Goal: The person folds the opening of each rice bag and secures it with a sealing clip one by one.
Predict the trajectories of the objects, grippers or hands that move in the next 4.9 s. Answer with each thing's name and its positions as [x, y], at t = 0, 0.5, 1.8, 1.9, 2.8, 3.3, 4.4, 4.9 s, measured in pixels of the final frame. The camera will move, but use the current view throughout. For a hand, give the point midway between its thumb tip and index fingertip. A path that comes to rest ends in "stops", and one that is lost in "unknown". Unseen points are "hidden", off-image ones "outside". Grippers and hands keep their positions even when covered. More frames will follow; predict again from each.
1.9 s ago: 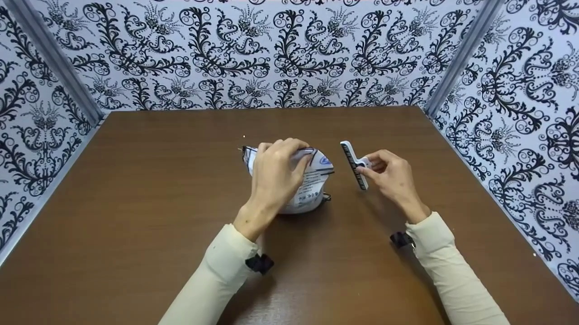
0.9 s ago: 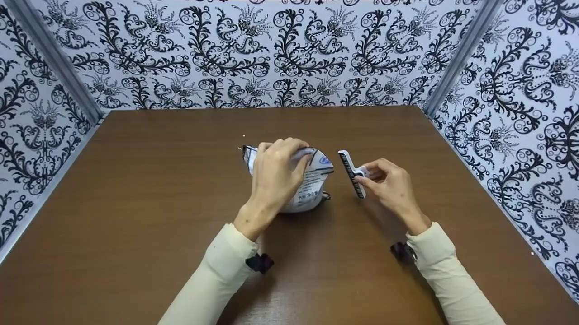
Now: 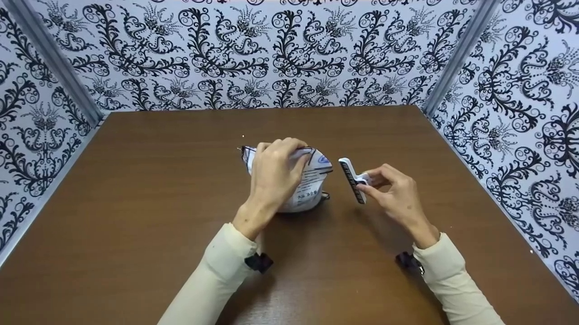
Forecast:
right hand: [363, 186] [363, 189] [356, 192] [357, 190] [358, 186] [353, 186] [352, 180] [354, 181]

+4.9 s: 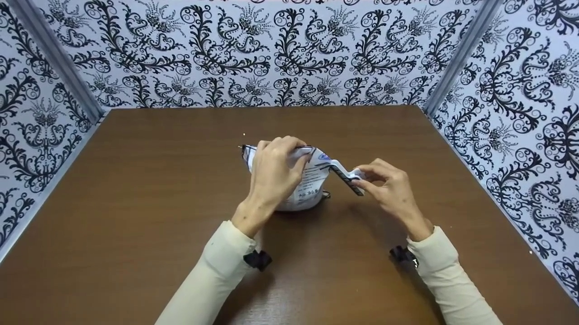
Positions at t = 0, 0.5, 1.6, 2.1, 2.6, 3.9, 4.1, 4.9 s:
white and black sealing clip: [347, 176] [347, 175] [344, 172] [344, 171] [341, 168] stops
right hand: [355, 180] [355, 178] [353, 176] [354, 174] [351, 172] stops

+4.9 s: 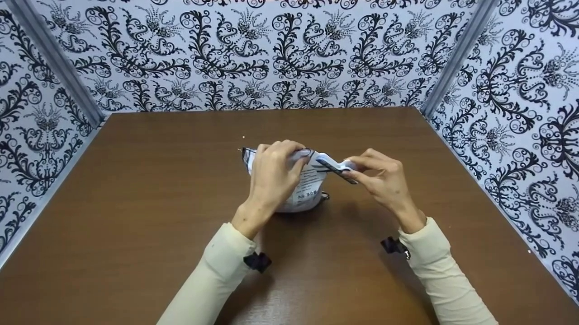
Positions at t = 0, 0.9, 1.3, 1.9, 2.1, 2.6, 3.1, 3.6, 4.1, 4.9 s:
white and black sealing clip: [337, 167] [333, 164] [334, 164] [333, 164] [331, 162] [330, 162] [329, 161] [328, 161] [327, 161] [324, 159]
right hand: [347, 171] [343, 169] [344, 169] [344, 167] [344, 166] [342, 166] [340, 165] [337, 166] [339, 165] [335, 162]

